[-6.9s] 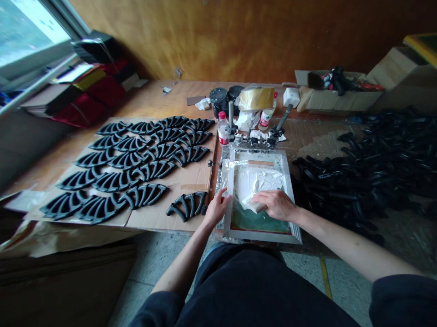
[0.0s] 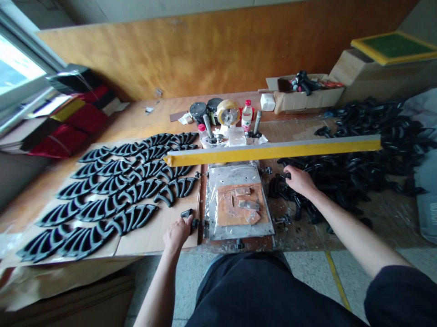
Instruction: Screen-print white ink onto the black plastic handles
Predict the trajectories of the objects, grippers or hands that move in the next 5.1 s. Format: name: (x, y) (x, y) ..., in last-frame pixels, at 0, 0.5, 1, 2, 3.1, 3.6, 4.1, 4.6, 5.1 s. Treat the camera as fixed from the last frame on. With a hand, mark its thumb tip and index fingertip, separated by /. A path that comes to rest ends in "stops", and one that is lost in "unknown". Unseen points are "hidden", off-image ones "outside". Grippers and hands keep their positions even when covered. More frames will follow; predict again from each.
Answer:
aluminium screen-printing frame: (272, 150) (282, 144) (255, 199) (249, 198) (275, 148) (275, 148) (275, 148) (280, 151) (254, 200)
ink-covered squeegee: (236, 137) (236, 137) (236, 137) (238, 208) (233, 135) stops
black plastic handle: (287, 176) (237, 199) hidden hidden (223, 207) hidden hidden hidden (179, 225)
black plastic handle: hidden hidden hidden hidden hidden hidden (276, 175) (234, 200) hidden
left hand: (193, 214)/(188, 223) (190, 156)/(207, 166) (213, 200)/(213, 192) (218, 204)/(215, 196) (231, 205)/(237, 212) unknown
right hand: (286, 179)/(281, 175) (241, 202)/(236, 198) (278, 171)/(276, 167) (248, 206)/(238, 208) (237, 204)/(239, 206) (276, 177)/(276, 181) (274, 179)/(278, 173) (238, 201)/(233, 193) (280, 171)/(280, 167)

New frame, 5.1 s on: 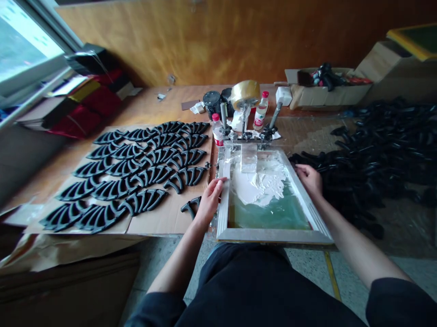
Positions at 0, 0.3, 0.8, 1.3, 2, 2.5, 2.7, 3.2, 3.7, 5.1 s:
aluminium screen-printing frame: (266, 194) (260, 191) (259, 191) (261, 192) (296, 143) (296, 143) (296, 143) (305, 140) (263, 194) (267, 189)
ink-covered squeegee: (249, 158) (249, 165) (254, 197) (250, 165) (250, 127) stops
black plastic handle: hidden hidden hidden hidden (244, 193) (177, 216) (178, 215) (181, 214) stops
black plastic handle: hidden hidden hidden hidden hidden hidden (282, 172) (246, 192) hidden hidden
left hand: (222, 182)/(226, 180) (228, 192)/(224, 183) (228, 192)/(225, 185) (226, 187)/(224, 180) (245, 194)/(252, 200) (183, 210)/(186, 219) unknown
right hand: (294, 168)/(294, 163) (251, 167)/(250, 154) (258, 196)/(252, 199) (250, 167)/(245, 153) (250, 195)/(252, 197) (288, 184)/(279, 183) (287, 180)/(280, 173) (249, 195)/(243, 191) unknown

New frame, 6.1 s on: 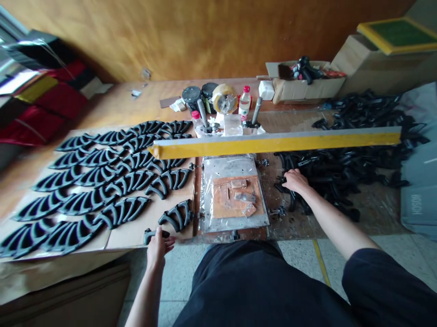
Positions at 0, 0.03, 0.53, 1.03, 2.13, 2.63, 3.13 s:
aluminium screen-printing frame: (274, 144) (274, 144) (274, 144) (285, 142) (246, 189) (246, 191) (278, 131)
ink-covered squeegee: (232, 125) (232, 125) (232, 125) (232, 125) (239, 196) (234, 167) hidden
black plastic handle: (282, 183) (282, 183) (235, 194) (238, 190) hidden hidden (239, 191)
right hand: (282, 182)/(282, 177) (283, 183)/(283, 178) (237, 192)/(238, 189) (235, 210)/(230, 206) (245, 196)/(238, 199) (234, 172)/(228, 158) (251, 181)/(255, 180)

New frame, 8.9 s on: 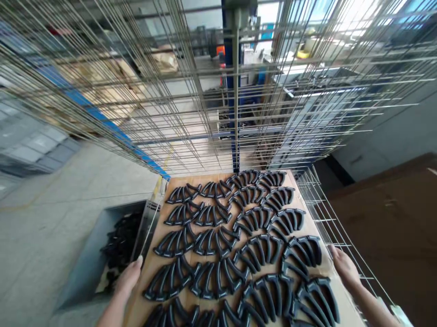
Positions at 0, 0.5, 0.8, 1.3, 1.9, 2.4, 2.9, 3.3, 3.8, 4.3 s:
hinged wire rack shelf: (236, 118) (236, 118) (239, 120) (244, 236) (241, 239) (282, 246) (378, 291) (378, 291) (378, 291) hidden
plain taped cardboard sheet: (389, 232) (389, 232) (389, 232) (389, 232) (389, 232) (389, 232) outside outside hidden hidden

